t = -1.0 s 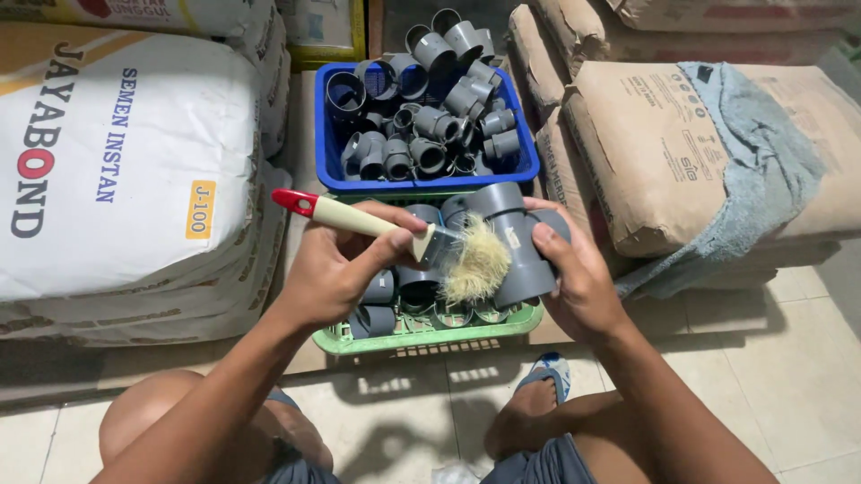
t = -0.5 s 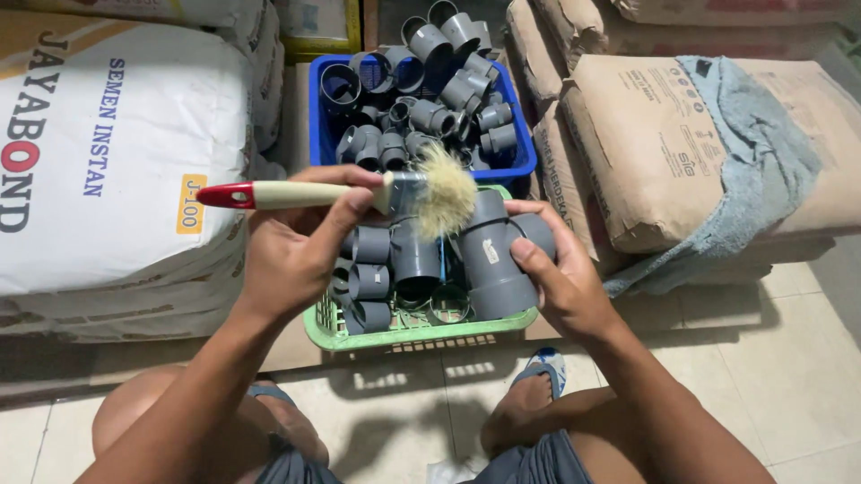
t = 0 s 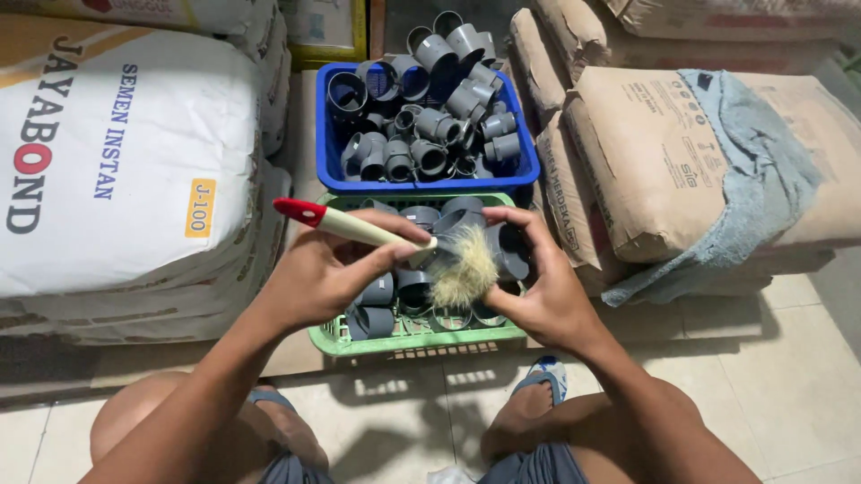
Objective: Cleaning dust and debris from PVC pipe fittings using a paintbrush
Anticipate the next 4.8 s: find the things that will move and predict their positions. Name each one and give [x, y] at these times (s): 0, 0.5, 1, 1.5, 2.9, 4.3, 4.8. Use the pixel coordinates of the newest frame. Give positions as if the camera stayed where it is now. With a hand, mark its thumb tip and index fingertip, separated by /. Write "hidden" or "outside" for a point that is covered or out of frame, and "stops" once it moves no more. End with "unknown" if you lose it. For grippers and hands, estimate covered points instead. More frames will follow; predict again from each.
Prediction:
paintbrush with cream and red handle: [390, 241] [342, 207] [324, 179] [404, 233] [527, 289] [556, 236] [558, 215]
gray PVC tee fitting: [487, 249] [496, 237] [493, 244] [434, 326] [422, 217] [428, 204] [441, 188]
left hand: [398, 245]/[412, 227] [370, 216]/[382, 199] [361, 185]/[363, 167] [420, 242]/[418, 221] [413, 209]/[405, 185] [395, 176]/[423, 193] [393, 178]/[426, 178]
right hand: [473, 287]/[487, 207] [483, 270]/[497, 195] [490, 269]/[502, 203] [449, 353]/[456, 213] [492, 257]/[461, 247] [553, 219]/[540, 192] [536, 215]/[551, 182]

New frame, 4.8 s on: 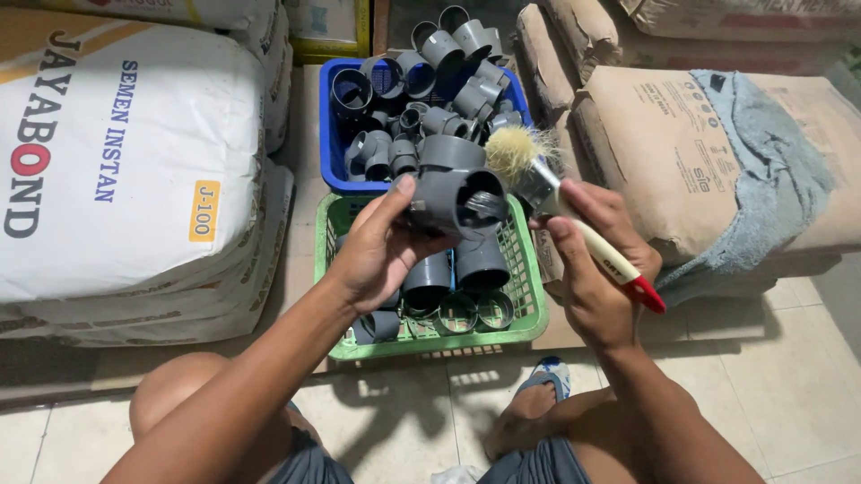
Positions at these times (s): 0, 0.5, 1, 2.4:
paintbrush with cream and red handle: [574, 219] [537, 259] [582, 253] [557, 258]
gray PVC tee fitting: [453, 188] [403, 173] [442, 181] [430, 190]
left hand: [405, 177]/[437, 177] [378, 170]/[434, 193] [422, 189]/[416, 164] [408, 183]/[405, 155]
right hand: [551, 218]/[568, 185] [509, 269]/[504, 255] [567, 224]/[534, 194] [534, 253]/[529, 227]

